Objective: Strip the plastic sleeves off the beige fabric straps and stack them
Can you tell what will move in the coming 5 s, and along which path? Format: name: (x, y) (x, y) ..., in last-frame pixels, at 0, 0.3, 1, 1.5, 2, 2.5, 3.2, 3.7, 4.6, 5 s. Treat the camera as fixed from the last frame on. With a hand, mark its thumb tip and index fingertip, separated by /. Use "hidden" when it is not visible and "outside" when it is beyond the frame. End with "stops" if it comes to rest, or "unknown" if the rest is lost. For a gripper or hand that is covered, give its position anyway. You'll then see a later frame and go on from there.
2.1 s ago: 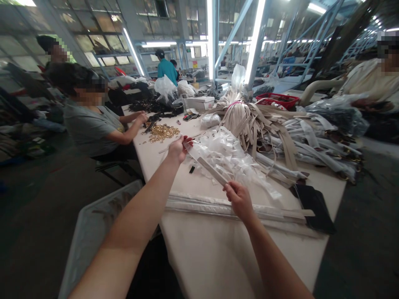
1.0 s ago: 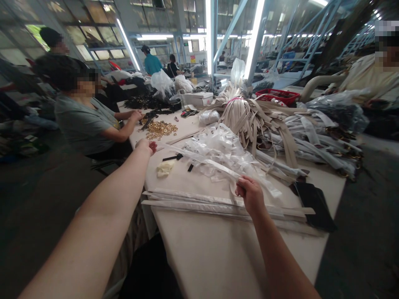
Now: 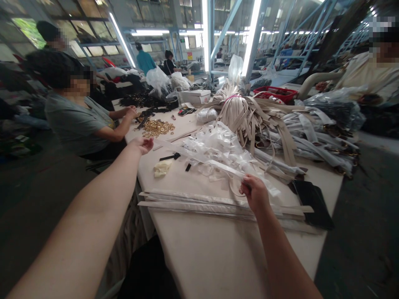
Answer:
beige fabric strap: (243, 177) (242, 178) (224, 184) (225, 182) (224, 182) (224, 181) (226, 178) (218, 191) (215, 202) (217, 205)
clear plastic sleeve: (198, 159) (200, 161) (196, 170) (200, 164) (196, 165) (197, 168) (198, 171) (193, 185) (191, 199) (196, 201)
left hand: (149, 140)/(151, 137) (158, 142)/(155, 141) (221, 188)/(226, 189) (217, 175)/(224, 179) (215, 173)/(221, 177) (216, 174)/(224, 178) (234, 179)/(248, 178) (220, 187)/(230, 200) (224, 200)/(234, 211) (230, 205)/(239, 217)
right hand: (245, 179)/(247, 184) (246, 180)/(249, 185) (228, 187)/(228, 193) (226, 190)/(229, 199) (230, 190)/(230, 197) (233, 186)/(236, 195) (239, 190)/(240, 198) (238, 209)/(243, 221) (249, 222)/(252, 231) (242, 222)/(248, 232)

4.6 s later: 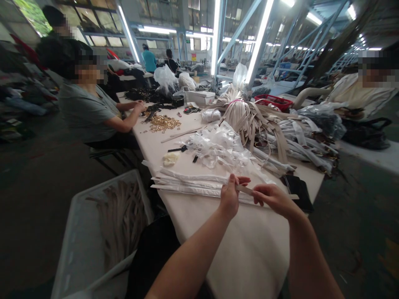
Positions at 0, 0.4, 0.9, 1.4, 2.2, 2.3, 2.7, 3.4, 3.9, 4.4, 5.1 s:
clear plastic sleeve: (203, 179) (206, 182) (207, 182) (211, 184) (217, 189) stops
beige fabric strap: hidden hidden hidden hidden hidden hidden (227, 174) (226, 171) (227, 170) (224, 177) (246, 178)
left hand: (233, 175)/(240, 185) (236, 181)/(243, 191) (235, 179)/(242, 189) (231, 181)/(237, 179) (161, 181)/(148, 176) (167, 181)/(157, 173) (220, 179)/(221, 176) (225, 162)/(222, 160) (229, 174)/(228, 182) (206, 171)/(210, 179) (210, 161)/(210, 163)
right hand: (251, 193)/(252, 201) (245, 193)/(249, 202) (250, 194)/(249, 200) (247, 194)/(248, 199) (286, 192)/(286, 189) (273, 182)/(273, 178) (234, 171)/(233, 173) (231, 169)/(230, 169) (229, 168)/(226, 160) (224, 175)/(217, 180) (241, 168)/(237, 172)

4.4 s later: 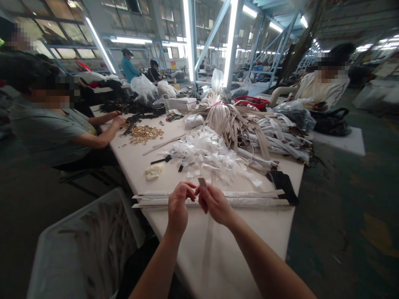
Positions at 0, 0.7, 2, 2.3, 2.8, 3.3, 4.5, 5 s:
beige fabric strap: (204, 189) (230, 184) (211, 182) (217, 182) (216, 181) (214, 182) (206, 185) (206, 185)
clear plastic sleeve: hidden (190, 167) (199, 178) (205, 181) (207, 181) (207, 182) (201, 180) (200, 178)
left hand: (186, 184)/(193, 192) (195, 170)/(195, 172) (201, 173)/(201, 177) (207, 177)/(207, 181) (207, 178)/(211, 182) (207, 180)/(208, 181) (200, 176)/(203, 177) (201, 177)/(202, 178)
right hand: (204, 186)/(198, 193) (224, 173)/(221, 178) (209, 181)/(207, 186) (209, 180)/(209, 182) (210, 179)/(209, 188) (214, 177)/(209, 186) (206, 185)/(205, 194) (207, 186)/(208, 196)

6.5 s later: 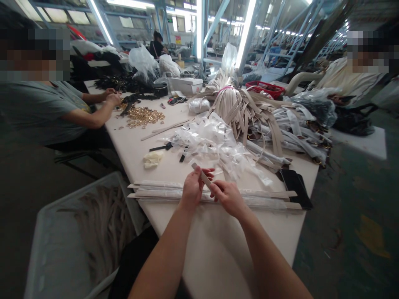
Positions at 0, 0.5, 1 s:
beige fabric strap: (207, 180) (205, 170) (205, 172)
clear plastic sleeve: (198, 169) (193, 156) (190, 156)
left hand: (199, 168)/(208, 172) (208, 168)/(218, 170) (209, 172)/(219, 172)

